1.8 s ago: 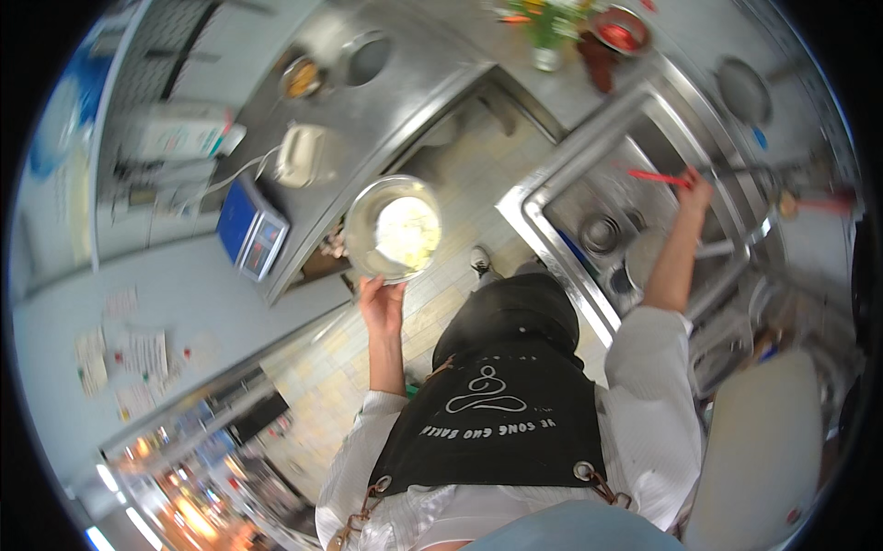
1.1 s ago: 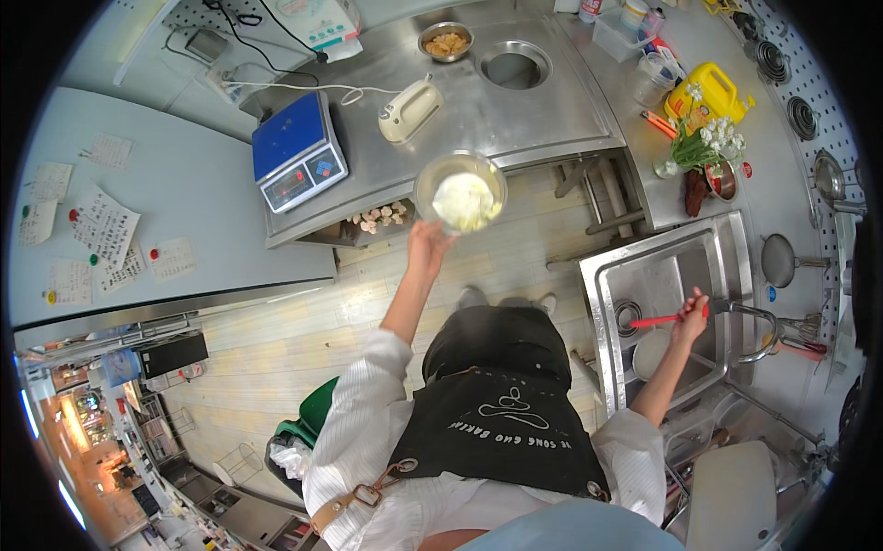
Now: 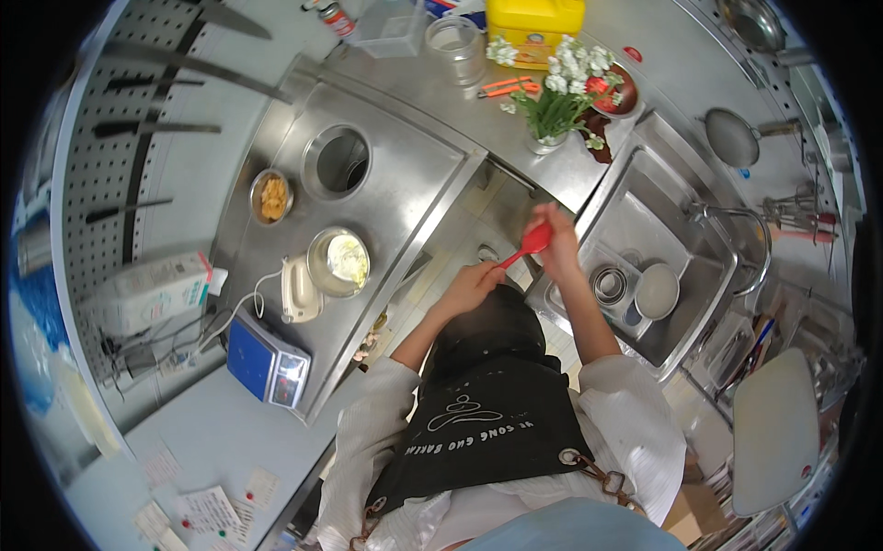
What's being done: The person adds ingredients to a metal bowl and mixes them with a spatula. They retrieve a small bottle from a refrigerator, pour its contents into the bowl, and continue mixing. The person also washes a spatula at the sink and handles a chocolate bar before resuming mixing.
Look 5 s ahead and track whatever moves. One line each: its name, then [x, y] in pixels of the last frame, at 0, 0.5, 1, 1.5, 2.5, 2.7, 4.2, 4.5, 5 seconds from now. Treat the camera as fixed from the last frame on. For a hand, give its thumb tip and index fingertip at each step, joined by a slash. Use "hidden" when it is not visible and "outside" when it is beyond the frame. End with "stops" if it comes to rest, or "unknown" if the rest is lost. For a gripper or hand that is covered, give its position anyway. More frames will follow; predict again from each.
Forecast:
red silicone spatula: [523, 251] [411, 182] [403, 203] stops
brown cloth: [599, 138] [599, 138] [604, 193] [500, 283] [490, 246] [456, 249] [450, 251] [422, 226] [433, 161]
left hand: [499, 272]/[499, 276] [405, 206]/[402, 202] [470, 259]/[464, 237] [483, 298]/[487, 273] [446, 279]/[462, 255] [414, 255]/[437, 228] [448, 247]/[420, 224] [427, 220]/[411, 208] [436, 192]/[422, 173]
right hand: [567, 205]/[553, 207] [641, 189]/[647, 185] [602, 205]/[610, 198] [517, 287]/[517, 263] [461, 243]/[458, 219] [431, 242]/[426, 218] [406, 185]/[393, 172] [404, 238]/[401, 207] [422, 150]/[418, 145]

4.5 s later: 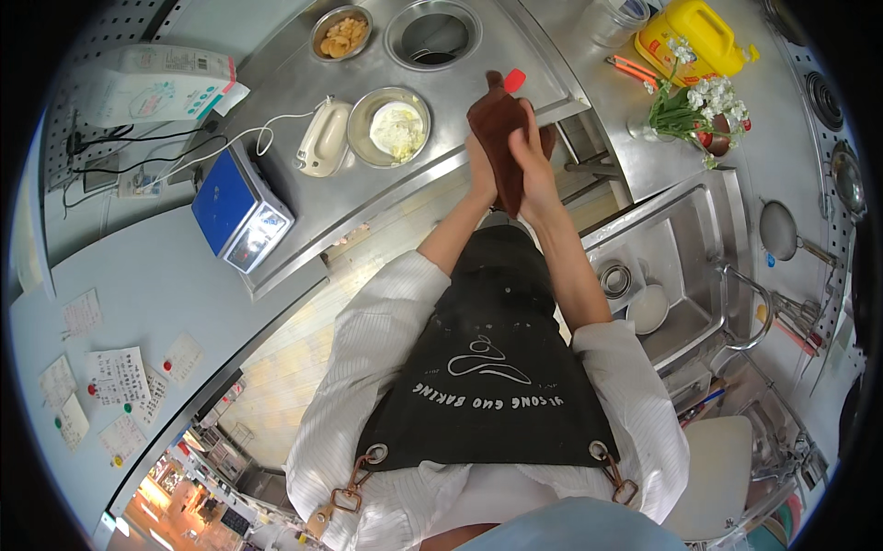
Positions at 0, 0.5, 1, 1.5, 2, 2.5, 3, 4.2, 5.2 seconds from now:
metal mixing bowl with cream: [388, 128] [388, 128] [388, 128] [390, 144] [326, 311] [307, 391] [286, 409] [293, 481] [261, 479]
red silicone spatula: [512, 85] [512, 85] [502, 111] [522, 86] [350, 272] [312, 365] [273, 386] [286, 454] [257, 465]
brown cloth: [502, 138] [536, 88] [547, 30] [547, 30] [547, 30] [547, 30] hidden hidden hidden
left hand: [529, 132]/[518, 114] [557, 112]/[549, 89] [362, 192]/[365, 193] [382, 176]/[380, 183] [344, 328]/[343, 338] [331, 401]/[337, 408] [311, 415]/[316, 420] [310, 477]/[313, 478] [271, 476]/[272, 477]
right hand: [523, 133]/[518, 106] [560, 71]/[549, 64] [490, 109]/[510, 106] [519, 105]/[519, 108] [367, 271]/[357, 261] [302, 370]/[302, 363] [264, 393]/[263, 392] [270, 464]/[273, 466] [244, 468]/[247, 470]

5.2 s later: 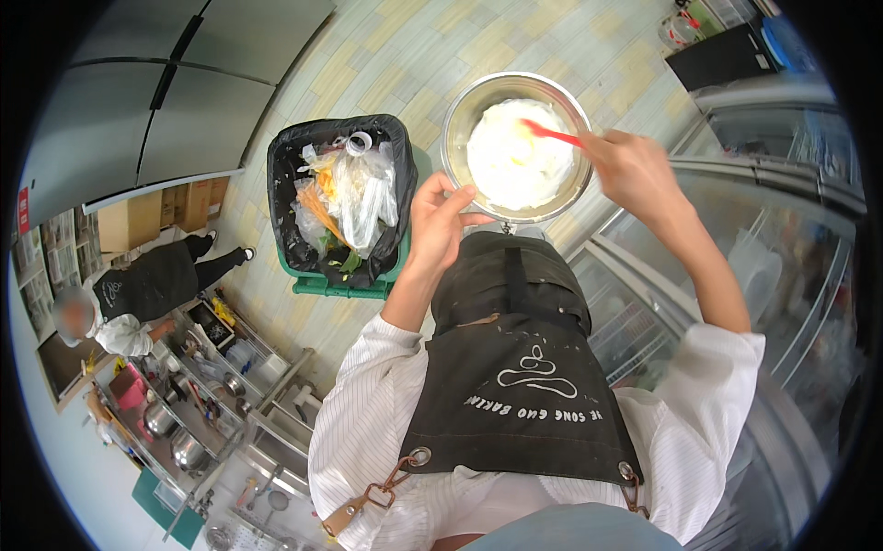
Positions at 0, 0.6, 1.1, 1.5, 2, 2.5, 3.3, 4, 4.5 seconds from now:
metal mixing bowl with cream: [517, 149] [558, 10] outside outside outside outside outside outside outside
red silicone spatula: [557, 135] [609, 16] outside outside outside [638, 16] outside outside outside
left hand: [473, 188]/[464, 195] [516, 29]/[507, 32] [534, 4]/[528, 5] [549, 3]/[544, 5] [565, 9]/[560, 11] [555, 8]/[548, 10] stops
right hand: [593, 171]/[586, 158] [636, 38]/[627, 26] outside [652, 5]/outside [649, 17]/[640, 9] [660, 20]/[658, 19] [638, 2]/outside [648, 6]/[645, 6] [634, 4]/[634, 5]

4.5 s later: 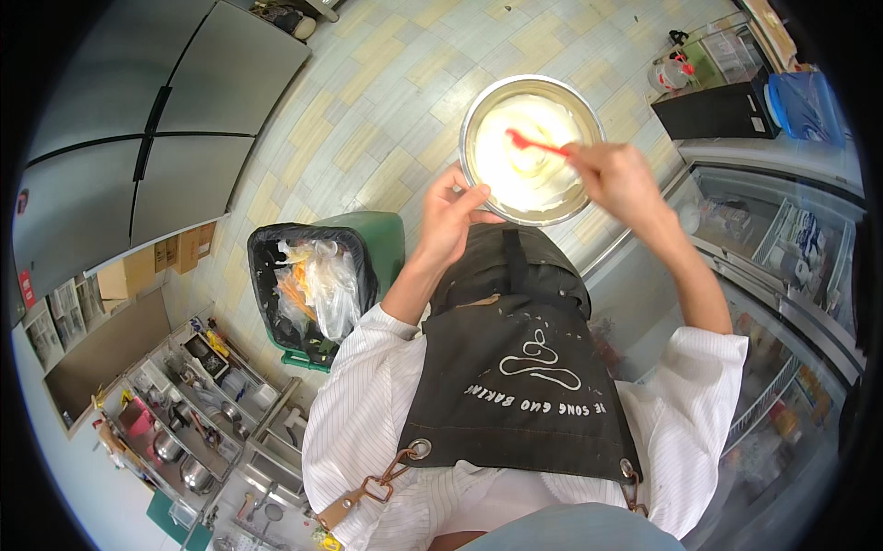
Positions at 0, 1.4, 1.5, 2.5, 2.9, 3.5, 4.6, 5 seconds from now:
metal mixing bowl with cream: [531, 150] [526, 151] [531, 151] [527, 145] [528, 133] [483, 108] outside outside
red silicone spatula: [542, 146] [552, 190] [540, 178] [584, 108] [531, 123] [529, 129] outside outside
left hand: [483, 186]/[475, 191] [486, 185]/[474, 193] [487, 185]/[476, 193] [483, 178]/[474, 183] [500, 180]/[492, 190] [446, 144]/[437, 149] outside outside
right hand: [583, 173]/[583, 170] [583, 189]/[585, 186] [577, 188]/[578, 186] [628, 114]/[622, 105] [554, 134]/[539, 149] [581, 134]/[552, 115] outside outside

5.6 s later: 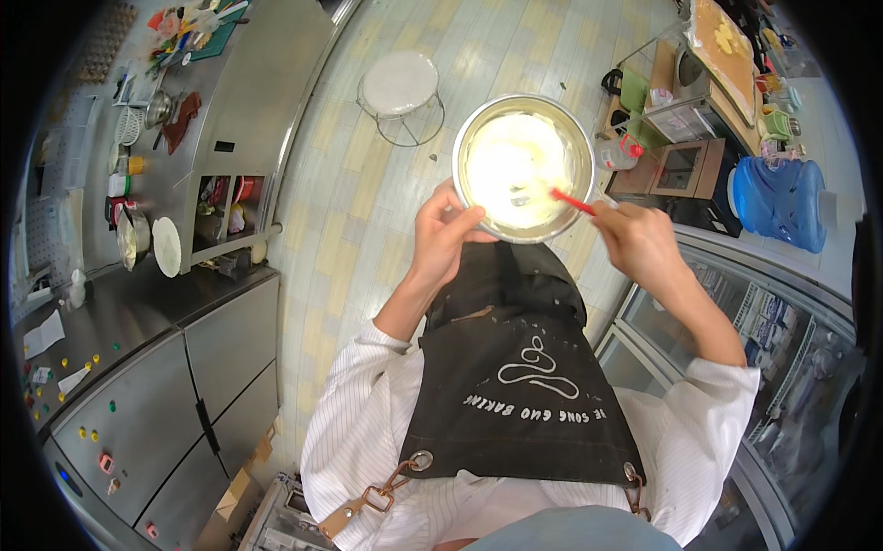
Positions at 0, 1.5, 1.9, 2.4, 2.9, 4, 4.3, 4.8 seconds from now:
metal mixing bowl with cream: [523, 169] [567, 114] [588, 84] [545, 15] outside outside outside outside
red silicone spatula: [574, 202] [626, 148] [613, 110] [593, 24] outside outside outside outside
left hand: [479, 207]/[467, 217] [542, 150]/[533, 161] [564, 118]/[556, 124] [516, 36]/[506, 40] outside/[538, 0] outside outside outside
right hand: [599, 212]/[600, 205] [646, 152]/[644, 147] [642, 118]/[641, 113] [613, 37]/[612, 33] [639, 8]/outside outside outside outside

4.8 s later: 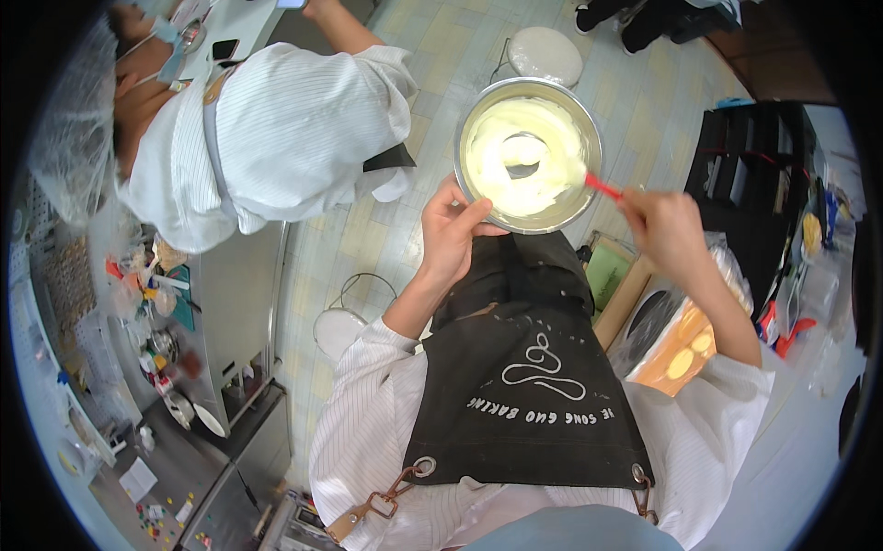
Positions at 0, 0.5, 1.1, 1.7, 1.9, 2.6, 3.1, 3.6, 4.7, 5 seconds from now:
metal mixing bowl with cream: [528, 156] [576, 58] [547, 47] [403, 22] [383, 19] [286, 12] outside outside outside outside
red silicone spatula: [606, 189] [583, 75] [519, 21] [470, 19] [458, 17] outside outside outside stops
white round stool with wire legs: [542, 58] [542, 58] [542, 58] [542, 58] [542, 58] [539, 52] [535, 32] hidden [502, 30] [502, 30]
steel refrigerator door: [310, 58] [310, 58] [310, 58] [310, 58] [310, 58] [310, 58] [310, 58] hidden [384, 48] [410, 83]
left hand: [487, 201]/[476, 213] [535, 111]/[527, 121] [492, 94]/[479, 100] [393, 82]/[386, 94] [374, 78]/[367, 87] [294, 46]/[292, 53] outside outside outside [476, 52]/[469, 63]
right hand: [622, 204]/[634, 211] [611, 86]/[615, 83] [565, 5]/outside [478, 8]/[488, 19] [464, 12]/outside [546, 34]/[538, 26] outside outside outside outside

